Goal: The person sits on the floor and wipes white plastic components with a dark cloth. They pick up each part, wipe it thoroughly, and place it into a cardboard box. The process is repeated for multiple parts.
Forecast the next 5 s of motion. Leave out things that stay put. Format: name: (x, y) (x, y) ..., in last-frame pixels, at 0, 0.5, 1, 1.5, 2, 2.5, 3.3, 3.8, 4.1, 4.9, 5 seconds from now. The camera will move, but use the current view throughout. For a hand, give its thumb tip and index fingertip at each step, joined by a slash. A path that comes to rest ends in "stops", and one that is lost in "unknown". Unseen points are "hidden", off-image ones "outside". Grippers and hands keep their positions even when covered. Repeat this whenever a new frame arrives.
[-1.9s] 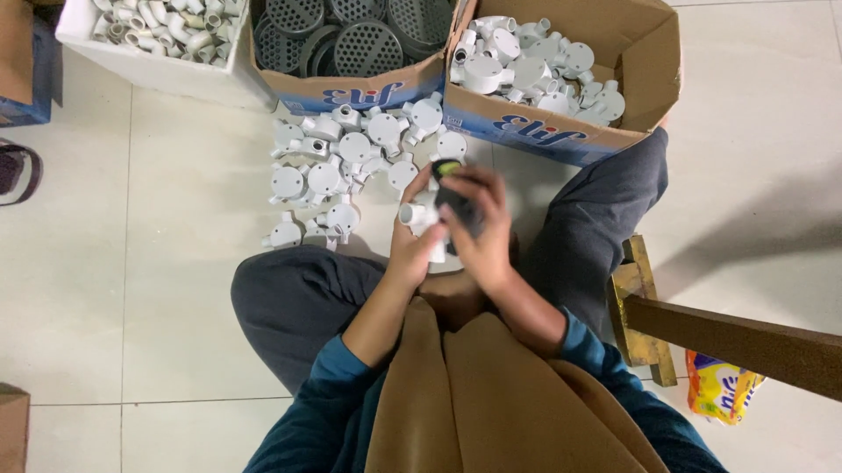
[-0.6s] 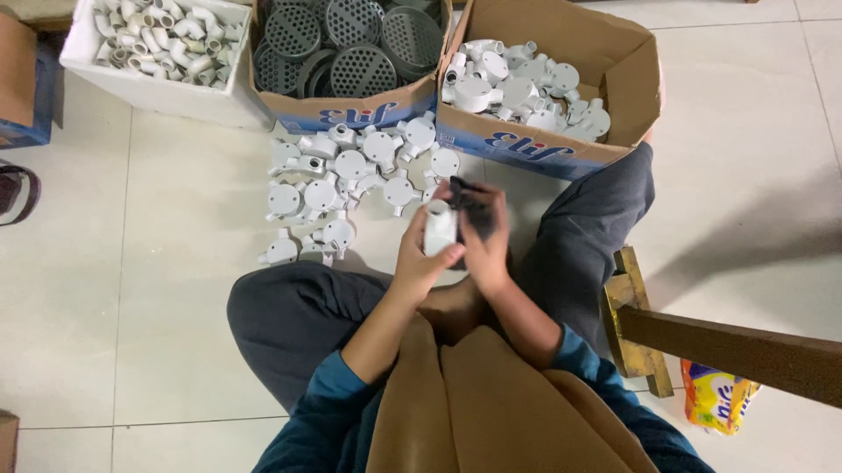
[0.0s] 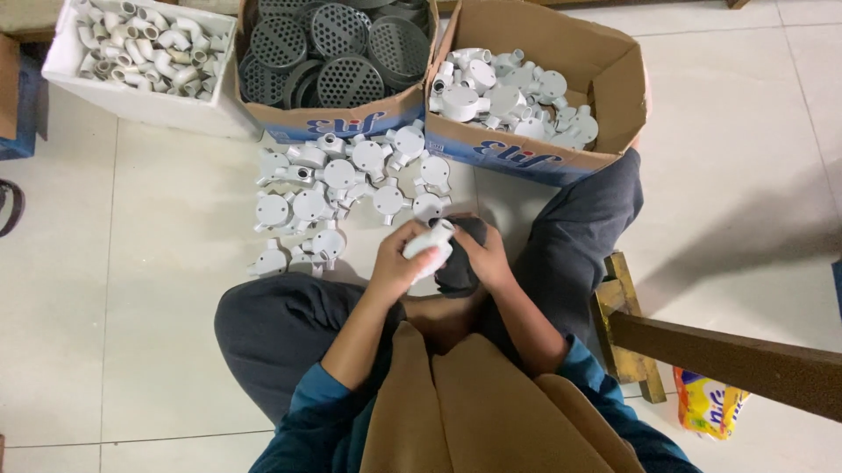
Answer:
dark cloth with green patch: (460, 258) (470, 236) (464, 240) (468, 235) (465, 236) (482, 225) (462, 228) (456, 226) (474, 228) (484, 227) (460, 242)
white plastic junction box: (428, 250) (462, 114) (475, 80) (470, 93) stops
white plastic junction box: (428, 206) (428, 206) (428, 206) (428, 206) (428, 206) (400, 218) (420, 237) (407, 239) (414, 238) (424, 267) (418, 268)
left hand: (437, 249)/(428, 244) (459, 115)/(445, 116) (486, 91)/(436, 51) (444, 211)/(450, 180) (426, 246)/(431, 213) (421, 227)/(386, 196) (430, 244)/(396, 204) (425, 241)/(398, 210) (424, 247)/(398, 212) (435, 261)/(405, 202) (426, 255)/(398, 198)
right hand: (454, 222)/(446, 221) (481, 208)/(491, 217) (474, 215)/(481, 221) (496, 200)/(476, 208) (482, 228)/(484, 215) (490, 222)/(506, 192) (462, 221)/(468, 204) (448, 227)/(455, 195) (472, 224)/(473, 193) (487, 241)/(476, 201) (456, 267)/(445, 229)

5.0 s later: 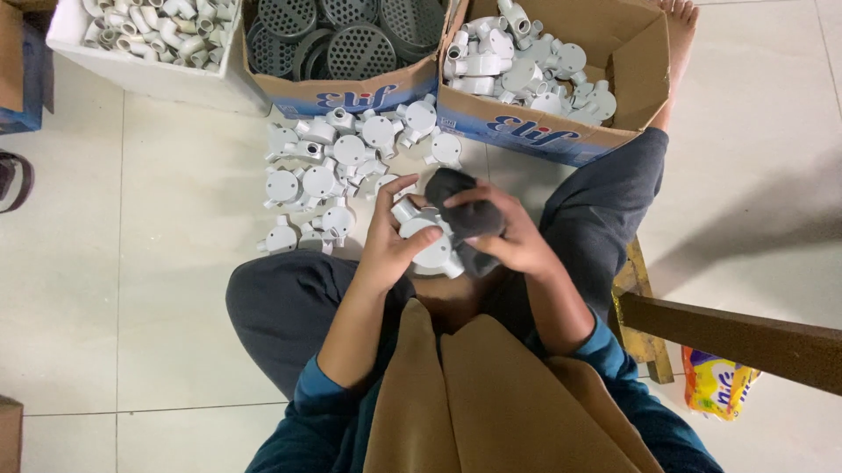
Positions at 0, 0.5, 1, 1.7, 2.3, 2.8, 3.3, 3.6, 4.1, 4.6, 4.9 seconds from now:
dark cloth with green patch: (468, 217) (474, 223) (467, 221) (475, 227) (462, 212) (468, 208) (472, 215) (460, 235) (455, 238) (453, 241) (476, 245)
white plastic junction box: (426, 239) (431, 228) (428, 241) (421, 231) (408, 209) (425, 231) (424, 223) (412, 217) (426, 242) (417, 231) (407, 218)
left hand: (433, 229)/(406, 172) (450, 241)/(400, 169) (440, 234)/(450, 223) (433, 229)/(427, 218) (388, 198)/(379, 194) (417, 208)/(425, 202) (423, 233)/(407, 187) (409, 202)/(406, 186) (414, 204)/(417, 221) (399, 200)/(409, 211) (388, 195)/(398, 197)
right hand: (464, 242)/(453, 204) (463, 198)/(464, 183) (454, 214)/(457, 199) (480, 200)/(477, 184) (463, 214)/(471, 177) (471, 214)/(468, 171) (465, 216)/(468, 198) (450, 229)/(462, 192) (439, 230)/(440, 206) (442, 230)/(441, 211) (492, 214)/(480, 204)

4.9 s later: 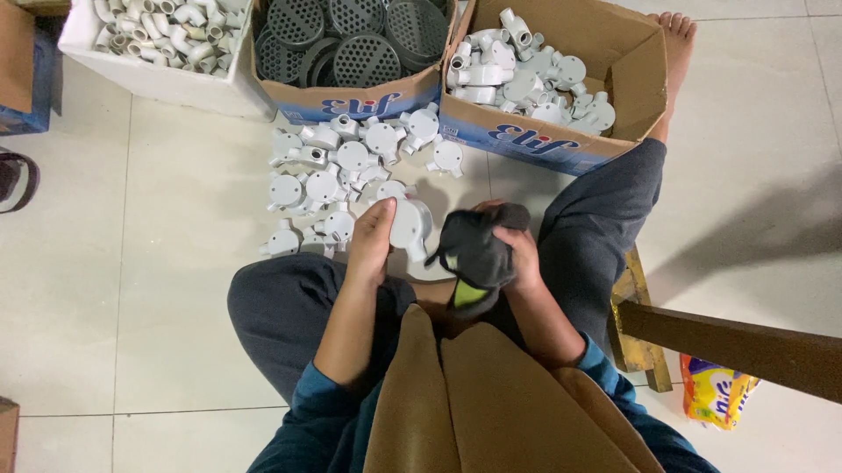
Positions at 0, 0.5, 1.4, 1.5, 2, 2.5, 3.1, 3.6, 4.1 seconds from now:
dark cloth with green patch: (478, 252) (477, 245) (452, 226) (450, 229) (448, 229) (450, 230) (471, 244) (443, 245) (448, 239)
white plastic junction box: (409, 225) (418, 211) (426, 221) (425, 221) (427, 233) (428, 232) (423, 219) (413, 208) (417, 190)
left hand: (390, 202)/(400, 204) (416, 220)/(400, 194) (439, 249)/(422, 195) (441, 250)/(423, 199) (435, 249)/(442, 209) (430, 249)/(442, 208) (418, 226)/(400, 195) (430, 215)/(402, 183) (421, 196)/(402, 175)
right hand: (493, 221)/(482, 211) (477, 213)/(490, 198) (439, 241)/(438, 221) (436, 245)/(432, 225) (434, 214)/(431, 195) (432, 218)/(434, 196) (457, 205)/(458, 190) (433, 241)/(431, 202) (447, 232)/(441, 204)

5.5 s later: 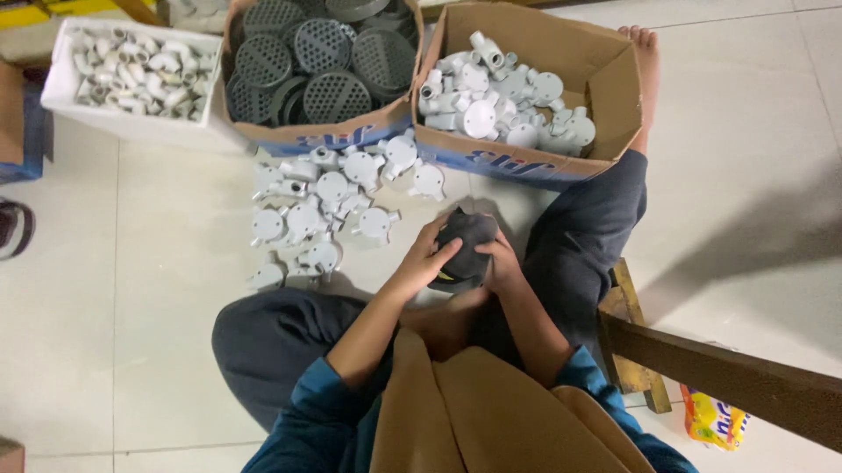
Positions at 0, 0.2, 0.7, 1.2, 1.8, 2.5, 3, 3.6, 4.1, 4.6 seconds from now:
dark cloth with green patch: (463, 248) (439, 253) (435, 256) (436, 262) (430, 248) (423, 244) (440, 237) (441, 194) (416, 226) (454, 217)
left hand: (465, 238)/(451, 214) (444, 253)/(432, 227) (428, 250)/(418, 239) (426, 252)/(400, 235) (417, 243)/(416, 245) (417, 240)/(413, 236) (437, 258)/(430, 233) (414, 223)/(398, 220) (406, 220)/(396, 211) (447, 222)/(428, 202)
right hand: (477, 247)/(474, 215) (442, 237)/(438, 216) (439, 253)/(442, 229) (449, 254)/(444, 240) (447, 242)/(441, 228) (441, 243)/(439, 225) (458, 205)/(467, 184) (474, 188)/(475, 170) (452, 204)/(457, 184) (454, 220)/(459, 204)

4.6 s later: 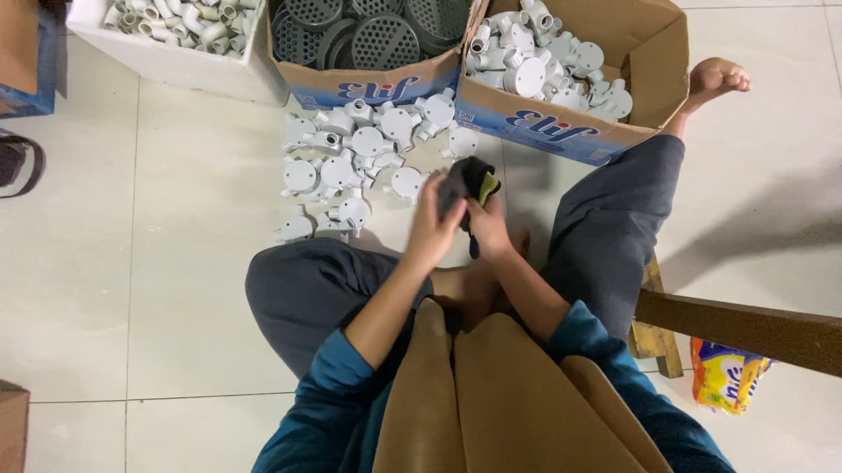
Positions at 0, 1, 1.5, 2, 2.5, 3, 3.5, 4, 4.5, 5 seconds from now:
dark cloth with green patch: (468, 193) (476, 212) (453, 211) (449, 198) (434, 226) (435, 230) (442, 191) (474, 188) (461, 214) (471, 228)
white plastic junction box: (408, 183) (409, 183) (434, 213) (437, 219) (411, 212) (411, 197) (412, 205) (415, 206) (418, 222) (422, 223)
left hand: (466, 195)/(445, 175) (420, 205)/(393, 185) (421, 215)/(424, 205) (420, 204)/(430, 186) (397, 202)/(418, 180) (400, 186)/(422, 166) (396, 186)/(418, 171) (446, 234)/(426, 192) (437, 236)/(430, 216) (442, 250)/(436, 221)
right hand: (466, 197)/(470, 182) (473, 196)/(473, 187) (449, 230)/(456, 192) (450, 218)/(446, 174) (443, 249)/(420, 208) (450, 258)/(416, 220) (451, 196)/(443, 174) (478, 193)/(482, 168) (445, 221)/(446, 196) (459, 223)/(463, 206)

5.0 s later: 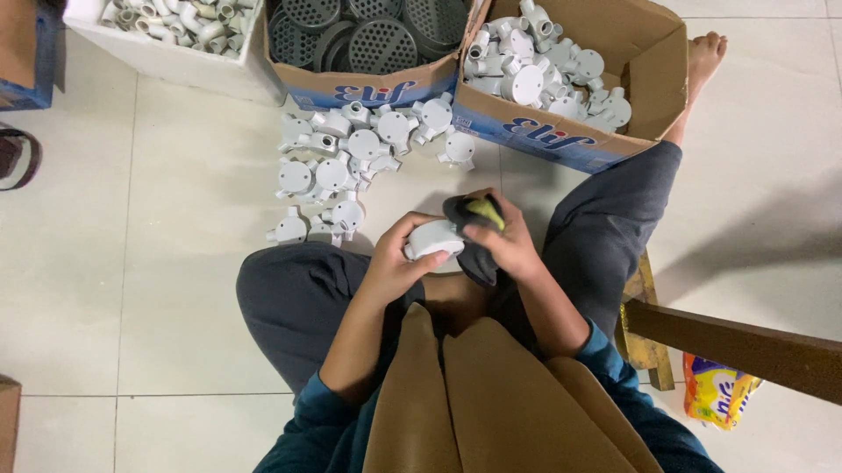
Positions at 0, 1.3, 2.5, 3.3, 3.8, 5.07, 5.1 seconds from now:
dark cloth with green patch: (475, 234) (474, 234) (465, 235) (467, 224) (450, 249) (491, 212) (491, 210)
white plastic junction box: (434, 240) (426, 218) (428, 246) (424, 214) (423, 225) (421, 213) (423, 215)
left hand: (447, 256)/(441, 227) (419, 224)/(419, 203) (421, 217)/(432, 234) (432, 222)/(415, 202) (430, 231)/(417, 216) (414, 239)/(413, 193) (416, 240)/(411, 193)
right hand: (464, 229)/(468, 212) (479, 210)/(475, 206) (456, 234)/(465, 215) (472, 221)/(474, 201) (451, 221)/(437, 228) (493, 206)/(495, 194) (499, 204)/(504, 192)

